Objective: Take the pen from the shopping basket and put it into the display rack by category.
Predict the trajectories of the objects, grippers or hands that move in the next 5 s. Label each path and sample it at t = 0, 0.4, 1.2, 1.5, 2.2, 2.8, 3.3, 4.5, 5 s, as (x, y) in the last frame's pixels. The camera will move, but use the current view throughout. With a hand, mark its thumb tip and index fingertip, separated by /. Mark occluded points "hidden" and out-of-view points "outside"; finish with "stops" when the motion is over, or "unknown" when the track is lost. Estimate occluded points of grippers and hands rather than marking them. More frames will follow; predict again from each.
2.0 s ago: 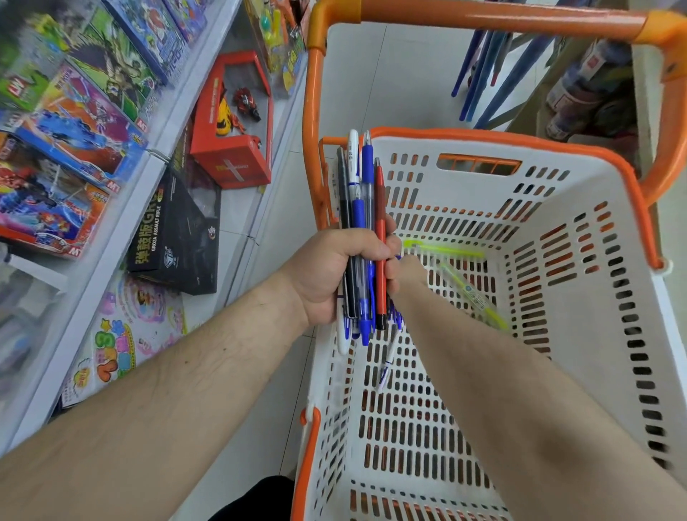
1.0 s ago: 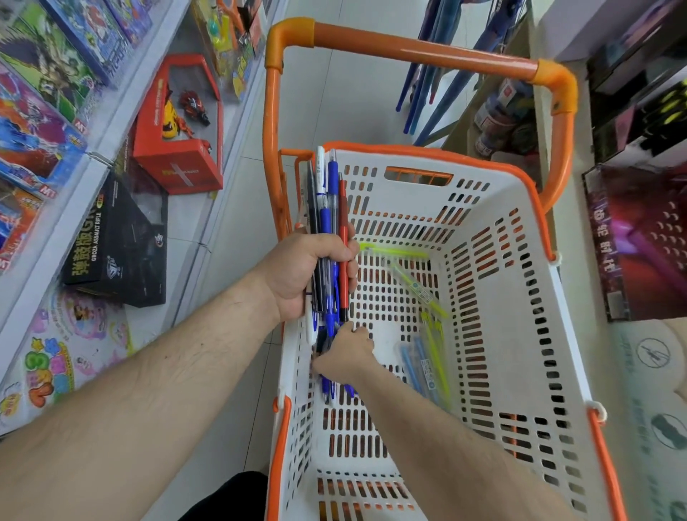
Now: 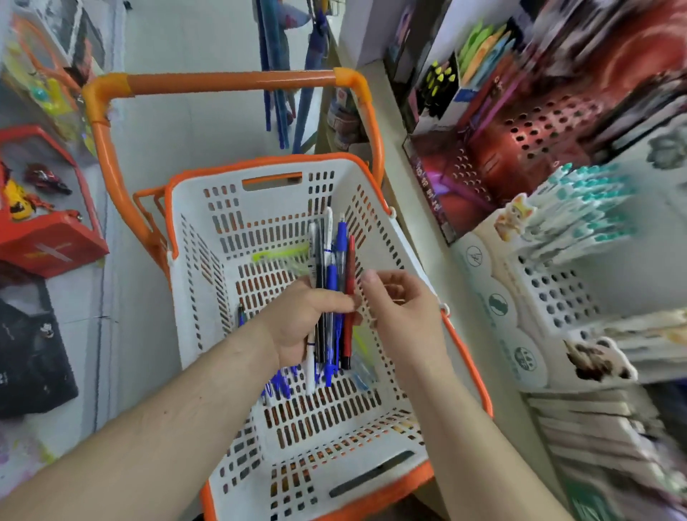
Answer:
bunch of assorted pens: (328, 301) (437, 340) outside outside outside outside outside outside outside
red pen: (349, 301) (479, 329) outside hidden outside hidden hidden hidden hidden
blue and clear pen: (331, 317) (446, 363) outside outside outside outside outside outside outside
blue and clear pen: (340, 281) (448, 315) outside outside outside outside outside outside outside
left hand: (362, 307)/(368, 296) (479, 324)/(483, 338) outside outside outside outside outside outside outside
right hand: (362, 270)/(363, 281) (480, 383)/(476, 395) outside unknown

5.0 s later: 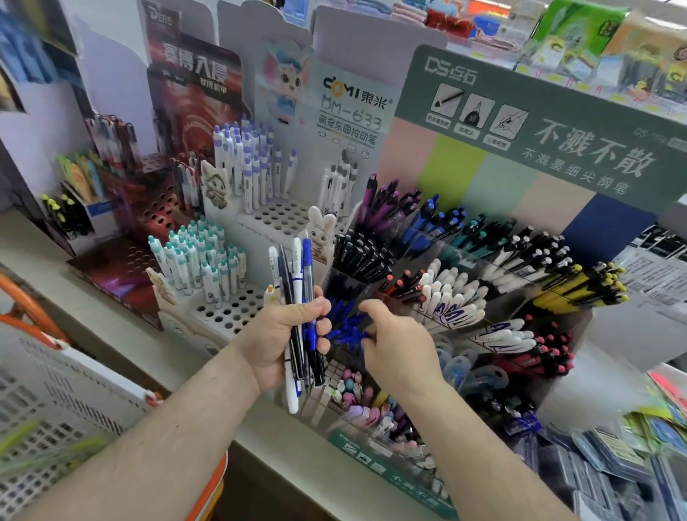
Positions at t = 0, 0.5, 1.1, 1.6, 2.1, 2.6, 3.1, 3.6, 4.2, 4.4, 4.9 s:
bunch of assorted pens: (297, 322) (316, 340) (295, 320) (287, 309) (283, 319) (296, 334) (315, 347) (290, 319) (283, 301) (299, 313) (291, 309)
blue and clear pen: (309, 306) (336, 313) (377, 299) (364, 317) (419, 298) (353, 329) hidden hidden hidden hidden hidden
black pen: hidden hidden hidden hidden hidden hidden (336, 339) (380, 308) (371, 297) (405, 279) (402, 223)
left hand: (329, 307)/(328, 295) (359, 326)/(353, 329) (329, 288)/(332, 300) (317, 293)/(312, 283) (312, 303)/(309, 293) (332, 324)/(330, 307) (349, 343)/(356, 337) (323, 295)/(318, 289) (322, 292)/(313, 273) (344, 309)/(333, 290) (323, 296)/(322, 282)
right hand: (365, 330)/(359, 297) (341, 299)/(339, 311) (380, 295)/(367, 300) (382, 318)/(383, 311) (451, 274)/(454, 257) (361, 335)/(359, 303) (333, 304)/(333, 313) (375, 296)/(361, 295) (410, 293)/(407, 297) (436, 255)/(457, 236) (442, 186)/(448, 176)

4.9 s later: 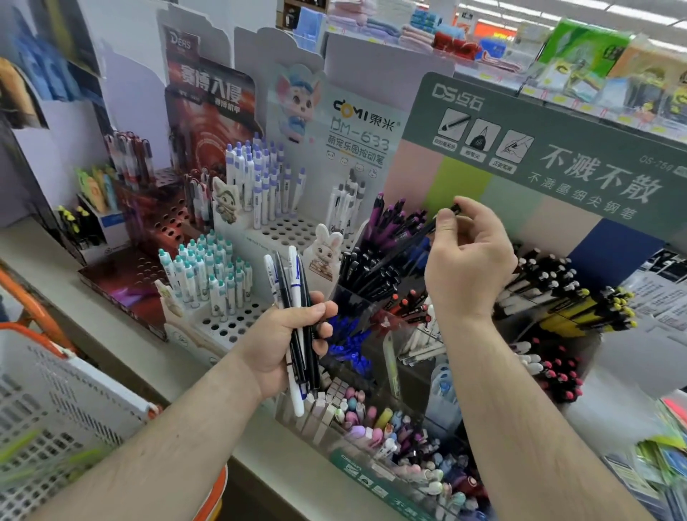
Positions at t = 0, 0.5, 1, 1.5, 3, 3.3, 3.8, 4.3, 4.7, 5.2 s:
bunch of assorted pens: (296, 327) (295, 329) (312, 350) (306, 348) (287, 319) (291, 325) (308, 341) (332, 341) (367, 316) (406, 298)
black pen: (408, 243) (366, 272) hidden hidden hidden hidden hidden hidden hidden hidden
black pen: hidden hidden (326, 348) (372, 331) (428, 241) (393, 250) (369, 272) hidden hidden hidden
teal pen with dark grip: hidden hidden hidden hidden (301, 300) (307, 305) (325, 314) (379, 319) (438, 327) (500, 290)
left hand: (328, 314)/(328, 300) (330, 319)/(330, 304) (356, 348)/(358, 340) (338, 317)/(345, 330) (314, 300)/(317, 294) (325, 310)/(326, 301) (341, 328)/(350, 319) (366, 311)/(394, 323) (399, 284)/(414, 289) (441, 272)/(445, 276)
right hand: (447, 208)/(454, 198) (374, 253)/(371, 258) (321, 290)/(329, 310) (382, 280)/(371, 296) (483, 223)/(498, 208) (424, 225)/(424, 218) (376, 252)/(380, 237) (379, 284)/(372, 305) (418, 315)/(406, 332) (565, 278)/(572, 286)

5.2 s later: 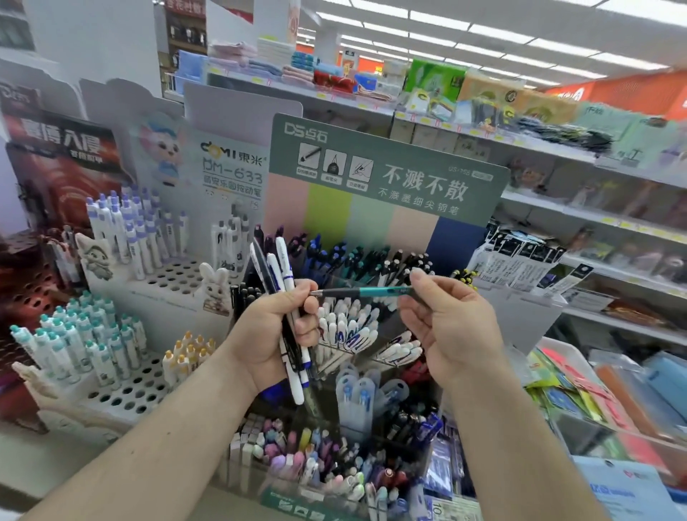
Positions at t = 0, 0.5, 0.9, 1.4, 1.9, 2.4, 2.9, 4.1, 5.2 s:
bunch of assorted pens: (283, 318) (286, 309) (289, 317) (303, 342) (308, 354) (312, 364) (313, 379) (226, 361) (236, 369)
teal pen with dark grip: (365, 292) (400, 238) (364, 257) hidden hidden hidden hidden hidden hidden
white pen with blue markings: hidden hidden (299, 304) (317, 324) (381, 310) (408, 325) (376, 350) hidden hidden
white pen with blue markings: hidden hidden hidden hidden (313, 348) (320, 361) (320, 376) (233, 356) (264, 354)
left hand: (312, 287)/(313, 291) (317, 283)/(315, 285) (321, 292)/(321, 292) (344, 319)/(343, 325) (333, 316)/(348, 320) (342, 332)/(356, 332) (354, 357)/(364, 357) (254, 319)/(266, 316) (265, 324)/(290, 338)
right hand: (409, 272)/(415, 277) (438, 215)/(438, 200) (372, 255)/(373, 224) (315, 269)/(318, 279) (432, 287)/(428, 287) (442, 297)/(441, 295) (370, 311)/(365, 314) (380, 252)/(380, 251) (271, 287)/(278, 307)

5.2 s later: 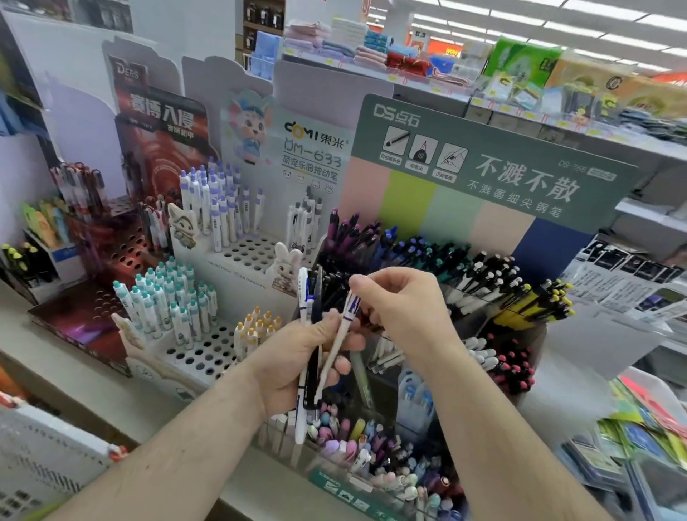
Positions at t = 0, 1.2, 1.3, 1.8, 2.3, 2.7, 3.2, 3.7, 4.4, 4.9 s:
bunch of assorted pens: (309, 352) (385, 373) (383, 375) (361, 379) (320, 362) (280, 341) (260, 334) (264, 337) (270, 308) (334, 322)
white pen with blue markings: (337, 342) (463, 353) (458, 352) hidden hidden hidden hidden hidden hidden hidden
black pen: (315, 338) (392, 363) (391, 363) (389, 373) (379, 356) (357, 314) (381, 249) (321, 280) hidden hidden
white pen with blue markings: hidden hidden hidden hidden hidden hidden hidden hidden (299, 331) (413, 316)
white pen with blue markings: hidden hidden hidden hidden hidden hidden hidden hidden (261, 305) (332, 319)
left hand: (341, 312)/(362, 329) (422, 346)/(435, 360) (420, 349)/(433, 364) (407, 334)/(418, 365) (355, 324)/(375, 345) (313, 312)/(323, 304) (292, 302)/(307, 298) (298, 307)/(312, 307) (286, 268)/(299, 282) (356, 286)/(380, 293)
right hand: (350, 275)/(355, 297) (477, 327)/(464, 321) (474, 327)/(459, 337) (416, 311)/(416, 338) (358, 354)/(368, 298) (402, 309)/(400, 311) (437, 226)/(438, 217) (325, 257)/(324, 261) (315, 348)/(312, 350) (464, 320)/(468, 316)

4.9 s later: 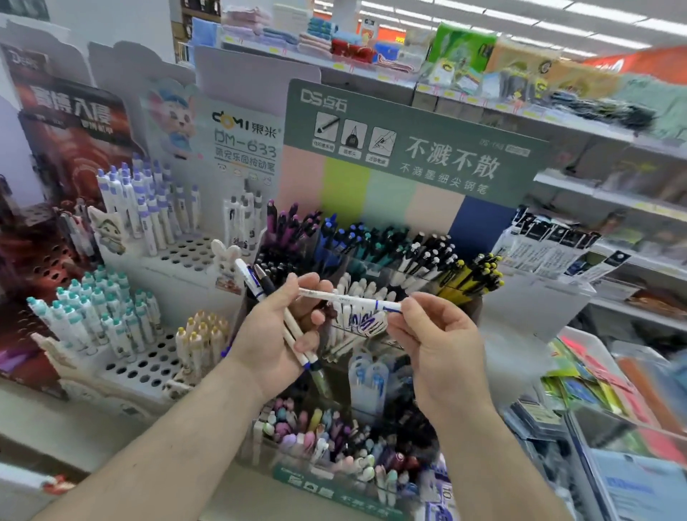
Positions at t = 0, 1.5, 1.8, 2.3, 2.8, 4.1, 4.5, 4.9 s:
white pen with black grip: hidden (334, 315) (371, 304) (487, 226) (426, 251) hidden hidden hidden
white pen with blue markings: (273, 314) (269, 314) (299, 316) (327, 301) (334, 311) (426, 292) (413, 314) (399, 332)
left hand: (297, 277)/(319, 283) (270, 279)/(315, 284) (313, 276)/(353, 282) (350, 280)/(374, 304) (363, 311)/(378, 327) (330, 316)/(365, 310) (335, 332)/(359, 328) (342, 348)/(363, 344)
right hand: (403, 301)/(406, 296) (371, 324)/(363, 328) (420, 293)/(426, 291) (534, 198)/(539, 192) (439, 227)/(430, 219) (487, 280)/(490, 276) (438, 282)/(435, 274) (412, 291)/(402, 287)

